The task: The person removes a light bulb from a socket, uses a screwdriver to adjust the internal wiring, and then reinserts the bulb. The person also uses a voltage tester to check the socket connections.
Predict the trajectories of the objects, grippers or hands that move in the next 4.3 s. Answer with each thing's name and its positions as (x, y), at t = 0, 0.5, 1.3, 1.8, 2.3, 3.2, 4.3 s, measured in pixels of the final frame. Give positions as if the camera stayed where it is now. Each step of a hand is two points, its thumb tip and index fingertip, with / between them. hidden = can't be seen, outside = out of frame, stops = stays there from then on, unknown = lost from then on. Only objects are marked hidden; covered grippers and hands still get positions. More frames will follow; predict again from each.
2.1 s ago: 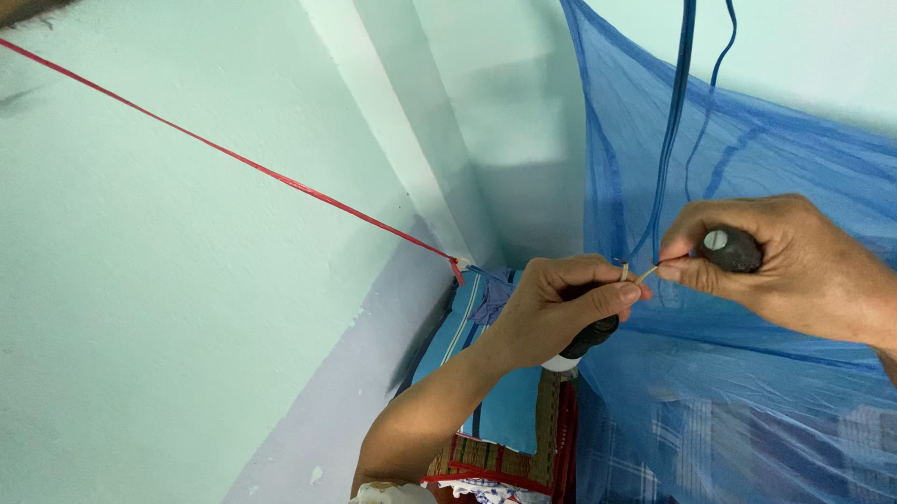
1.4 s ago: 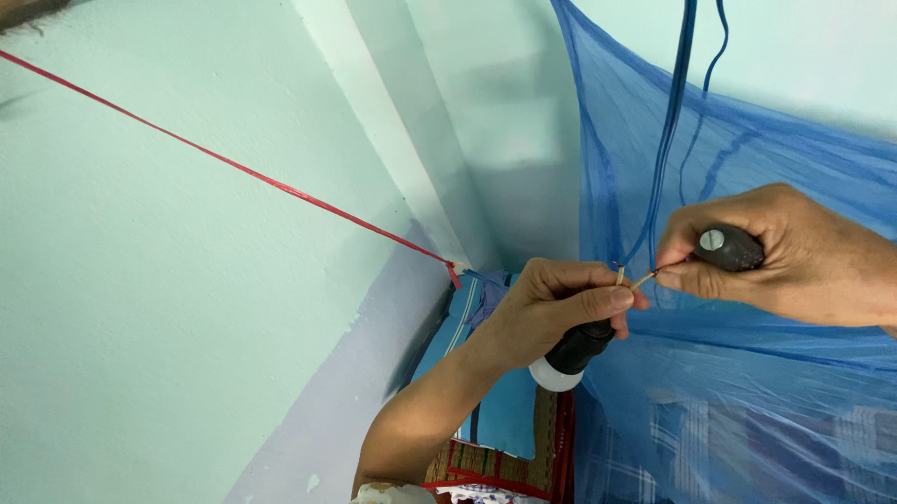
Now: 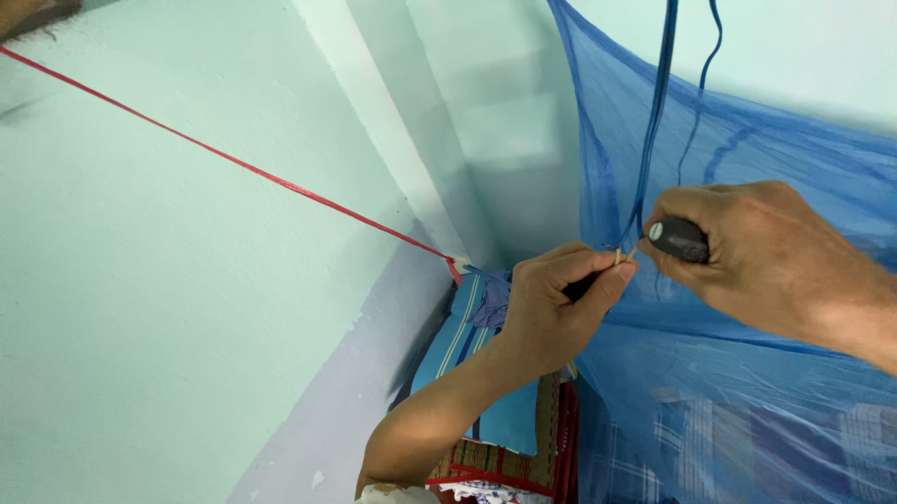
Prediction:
white light bulb: (569, 370) (567, 370) (615, 375) (635, 386) (650, 362) (647, 359) hidden
black lamp socket: (582, 290) (588, 286) (625, 329) (643, 337) (651, 323) (648, 305) (657, 291)
black screwdriver: (681, 239) (697, 224) (697, 284) (707, 282) (705, 291) (719, 263) (692, 318)
clear voltage tester with metal cap: (657, 231) (675, 211) (687, 267) (695, 267) (691, 278) (708, 243) (667, 357)
blue twin electrical cable: (653, 126) (650, 121) (635, 126) (650, 129) (647, 126) (645, 114) (682, 137)
left hand: (627, 272)/(630, 269) (631, 269)/(633, 269) (617, 263)/(641, 255) (632, 262)/(640, 264) (632, 254)/(639, 254) (664, 341)/(664, 301) (663, 306)/(668, 268)
right hand: (651, 257)/(669, 260) (651, 246)/(670, 250) (636, 290)/(636, 293) (645, 289)/(646, 294) (647, 288)/(660, 285) (657, 266)/(658, 265) (684, 258)/(664, 271)

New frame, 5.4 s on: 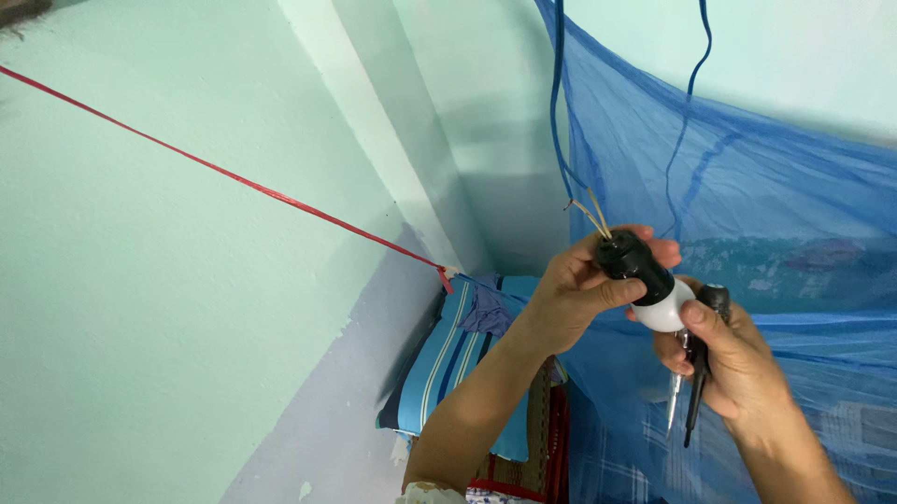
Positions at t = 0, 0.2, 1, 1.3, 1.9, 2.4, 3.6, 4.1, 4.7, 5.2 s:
white light bulb: (666, 308) (672, 301) (662, 328) (642, 343) (638, 365) (650, 355) (580, 372) (544, 380) (527, 374) (516, 372)
black lamp socket: (632, 266) (633, 262) (623, 281) (611, 287) (631, 300) (633, 287) (609, 278) (594, 278) (567, 268) (554, 261)
black screwdriver: (704, 343) (713, 328) (702, 377) (672, 408) (640, 421) (681, 425) (651, 500) outside (689, 416) (666, 429)
clear voltage tester with metal cap: (676, 381) (679, 372) (636, 410) (606, 421) hidden hidden outside (770, 465) hidden hidden
blue twin electrical cable: (555, 101) (553, 106) (569, 124) (575, 117) (640, 102) outside (630, 94) (607, 106) (579, 96) (565, 111)
left hand: (639, 284)/(647, 233) (642, 278)/(640, 238) (627, 313)/(639, 277) (606, 312)/(635, 290) (606, 322)/(653, 318) (611, 316)/(662, 293) (571, 287)/(633, 293) (555, 268)/(605, 300) (532, 263)/(577, 293) (515, 252)/(568, 282)
right hand: (690, 305)/(654, 289) (659, 316)/(679, 280) (672, 338)/(685, 313) (646, 364)/(691, 343) (610, 365)/(661, 369) (645, 370)/(685, 351) (651, 473)/(657, 455) outside/(789, 492) (660, 418)/(708, 396) (621, 399)/(670, 391)

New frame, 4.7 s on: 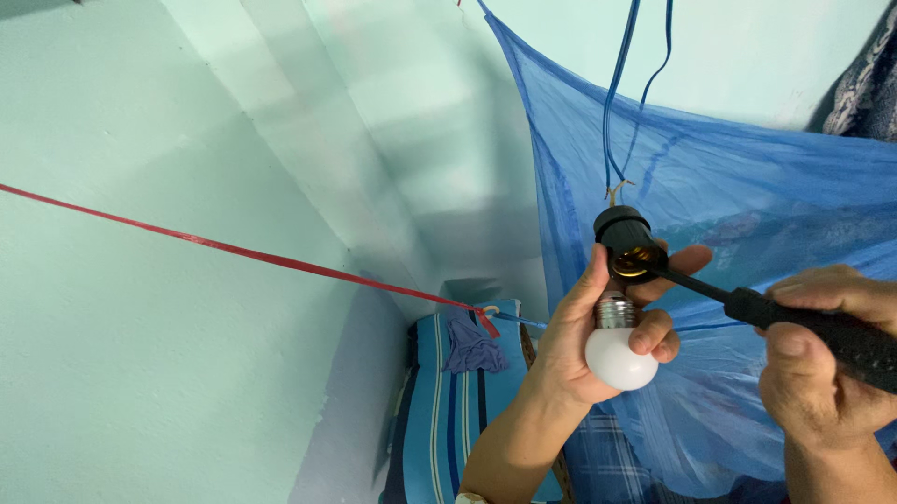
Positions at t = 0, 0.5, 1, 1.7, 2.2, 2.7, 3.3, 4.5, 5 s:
black screwdriver: (799, 325) (802, 336) (782, 356) (780, 365) (785, 389) (782, 398) (763, 388) (730, 385) (772, 383)
blue twin electrical cable: (612, 91) (617, 100) (602, 100) (594, 98) (610, 102) (610, 102) (601, 94) (585, 90) (602, 88)
left hand: (586, 249)/(648, 260) (581, 238)/(651, 247) (585, 235)/(642, 246) (586, 243)/(648, 254) (598, 254)/(658, 270) (598, 255)/(664, 271) (609, 261)/(654, 281) (594, 257)/(643, 272) (595, 257)/(656, 271)
right hand: (785, 333)/(796, 307) (750, 328)/(786, 306) (719, 344)/(763, 321) (722, 351)/(765, 334) (727, 375)/(769, 354) (738, 387)/(773, 369) (710, 373)/(739, 358) (695, 382)/(697, 353) (717, 367)/(731, 344)

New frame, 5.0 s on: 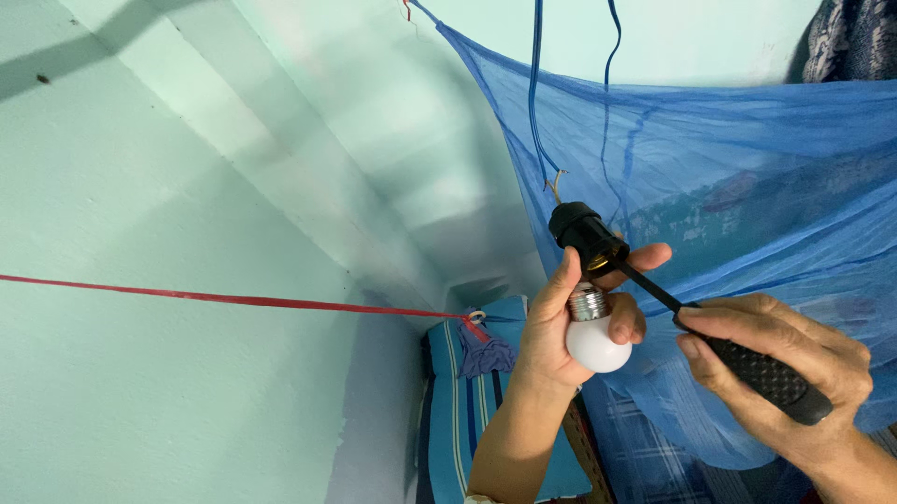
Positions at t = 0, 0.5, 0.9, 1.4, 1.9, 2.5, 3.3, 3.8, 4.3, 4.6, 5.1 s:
black lamp socket: (587, 238) (574, 236) (583, 234) (581, 232) (580, 234) (577, 239) (577, 239) (575, 235) (564, 241) stops
black screwdriver: (736, 353) (683, 359) (721, 349) (693, 360) (713, 358) (717, 358) (707, 341) (696, 325) (703, 329) (687, 329) (705, 317)
clear voltage tester with metal cap: hidden (717, 347) hidden hidden hidden hidden hidden hidden hidden hidden (816, 391)
blue twin electrical cable: (533, 87) (517, 90) (526, 88) (514, 90) (522, 93) (518, 84) (523, 76) (523, 73) (517, 74) (510, 75) (502, 70)
left hand: (556, 250)/(614, 255) (546, 251)/(602, 259) (554, 247)/(613, 237) (562, 248)/(609, 240) (553, 249)/(613, 238) (551, 256)/(606, 235) (551, 256)/(608, 232) (549, 250)/(602, 231) (540, 255)/(592, 232) stops
right hand: (683, 343)/(691, 319) (674, 371)/(640, 347) (661, 345)/(663, 322) (658, 373)/(643, 331) (690, 364)/(720, 329) (741, 391)/(768, 353) (733, 403)/(739, 356) (724, 405)/(738, 333) (750, 389)/(720, 353) (744, 396)/(720, 357) (731, 369)/(736, 312)

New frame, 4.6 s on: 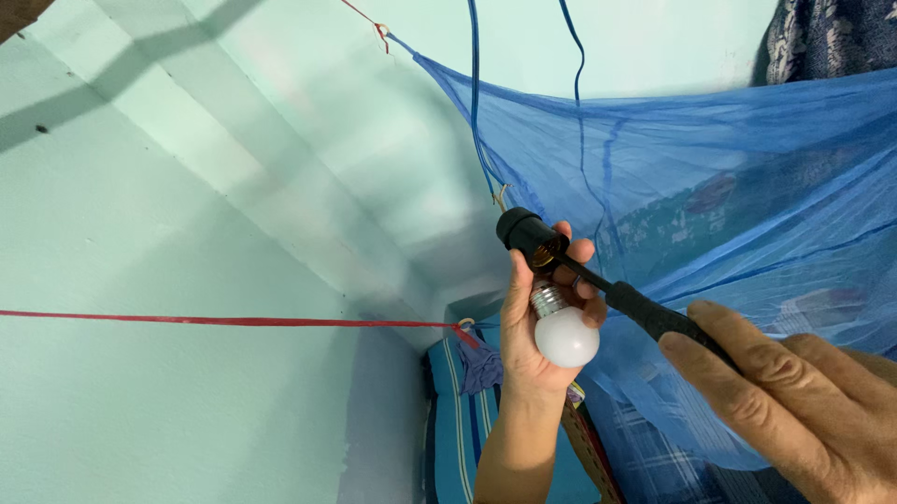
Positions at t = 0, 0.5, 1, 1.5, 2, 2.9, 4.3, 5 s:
black screwdriver: (653, 315) (672, 303) (660, 307) (663, 305) (653, 304) (651, 308) (665, 299) (661, 299)
clear voltage tester with metal cap: hidden (776, 363) hidden hidden hidden hidden (752, 355) hidden
right hand: (710, 373)/(684, 338) (699, 350)/(699, 296) (698, 370)/(668, 337) (698, 353)/(675, 306) (681, 368)/(688, 304) (678, 362)/(683, 317) (676, 344)/(690, 288) (684, 351)/(692, 293)

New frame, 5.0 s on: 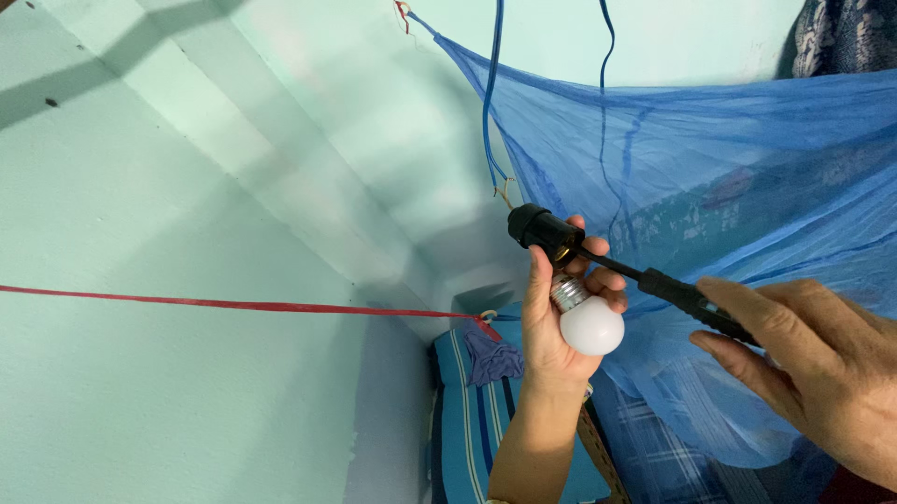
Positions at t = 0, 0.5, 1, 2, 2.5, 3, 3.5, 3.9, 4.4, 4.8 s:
right hand: (705, 348)/(716, 289) (705, 339)/(717, 296) (704, 349)/(715, 291) (703, 357)/(715, 302) (703, 349)/(723, 299) (696, 356)/(716, 295) (720, 363)/(693, 318) (699, 367)/(702, 306) (719, 361)/(711, 315) (702, 373)/(707, 305)

